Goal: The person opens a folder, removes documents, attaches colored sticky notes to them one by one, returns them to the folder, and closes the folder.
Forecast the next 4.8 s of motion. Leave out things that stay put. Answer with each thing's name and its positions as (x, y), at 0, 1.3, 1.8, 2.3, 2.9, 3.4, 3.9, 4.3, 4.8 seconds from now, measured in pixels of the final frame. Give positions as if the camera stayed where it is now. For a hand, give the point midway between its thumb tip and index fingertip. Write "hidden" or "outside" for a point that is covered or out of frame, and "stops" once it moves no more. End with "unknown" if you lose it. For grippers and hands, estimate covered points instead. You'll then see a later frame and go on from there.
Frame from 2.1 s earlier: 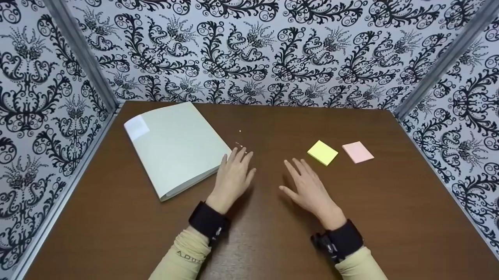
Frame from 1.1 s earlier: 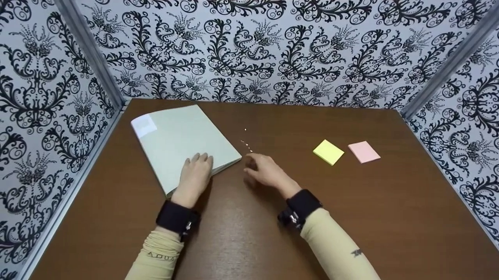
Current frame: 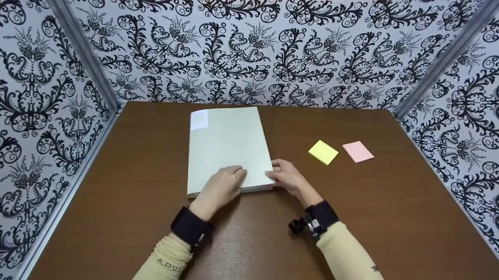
pale green folder: (229, 149) (247, 155) (248, 148) (223, 152) (215, 155) stops
left hand: (243, 181) (268, 184) (259, 168) (209, 141) (165, 137) (178, 151) (205, 166) (205, 174) (203, 177)
right hand: (268, 171) (282, 179) (285, 187) stops

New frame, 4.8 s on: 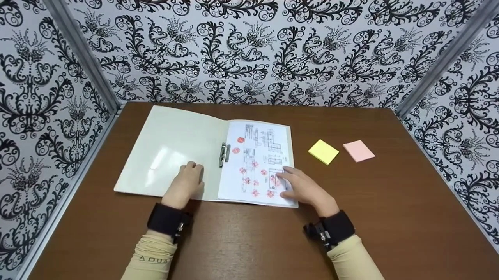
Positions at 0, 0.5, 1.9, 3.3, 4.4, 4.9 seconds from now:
left hand: (202, 178) (203, 176) (223, 175) (226, 176) (219, 162) (225, 151)

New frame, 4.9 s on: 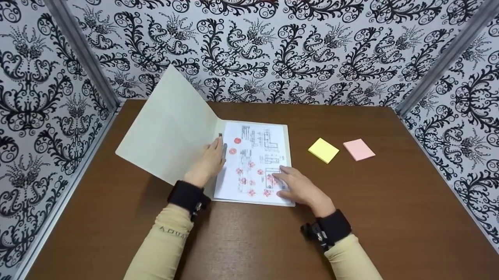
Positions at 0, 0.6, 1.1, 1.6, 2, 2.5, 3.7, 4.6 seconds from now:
stack of printed documents with red stamps: (252, 163) (252, 163) (252, 163) (250, 162) (246, 162) (245, 162) (251, 162) (273, 144)
left hand: (224, 149) (225, 153) (219, 169) (221, 169) (216, 167) (211, 169) (223, 168) (239, 155)
right hand: (279, 186) (278, 186) (278, 186) (277, 185) (273, 182) (273, 180) (280, 175) (301, 155)

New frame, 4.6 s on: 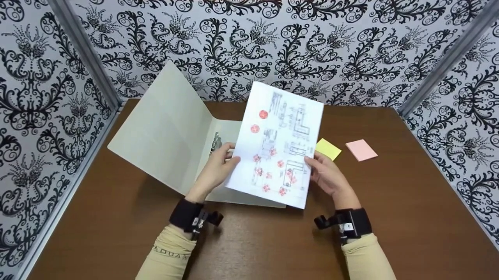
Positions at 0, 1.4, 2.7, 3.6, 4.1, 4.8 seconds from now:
pale green folder: (202, 152) (188, 152) stops
stack of printed documents with red stamps: (275, 144) (279, 180) (272, 185) stops
left hand: (242, 155) (223, 177) (246, 186) unknown
right hand: (304, 155) (304, 180) (301, 183) (303, 171) (325, 150) (332, 148)

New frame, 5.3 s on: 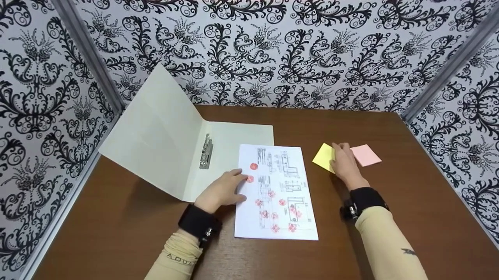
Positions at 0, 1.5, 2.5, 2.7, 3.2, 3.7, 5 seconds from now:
yellow sticky note pad: (325, 157) (276, 169) (272, 172) (271, 174) (270, 176) stops
single yellow sticky note: hidden hidden hidden hidden (276, 165) (278, 168) (287, 169)
left hand: (248, 189) (267, 169) (268, 168) (270, 168) (268, 172) stops
right hand: (334, 154) (280, 162) (272, 181) (275, 180) (278, 171) (282, 172) (294, 166)

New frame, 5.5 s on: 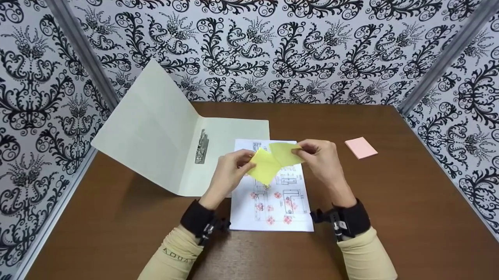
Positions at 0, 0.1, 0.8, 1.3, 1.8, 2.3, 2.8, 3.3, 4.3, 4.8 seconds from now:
yellow sticky note pad: (264, 167) (263, 166) (265, 166) (310, 175) (325, 178) (327, 178) (322, 178) stops
single yellow sticky note: (285, 153) (287, 151) (315, 145) (341, 142) (343, 142) (340, 144) (323, 148) (285, 158) (272, 183) (272, 184)
left hand: (258, 162) (257, 161) (260, 161) (310, 168) (322, 170) (313, 170) (307, 148) (283, 155) (269, 171) (266, 174)
right hand: (295, 151) (296, 149) (324, 142) (351, 140) (353, 141) (350, 142) (331, 146) (293, 165) (278, 175) (281, 175)

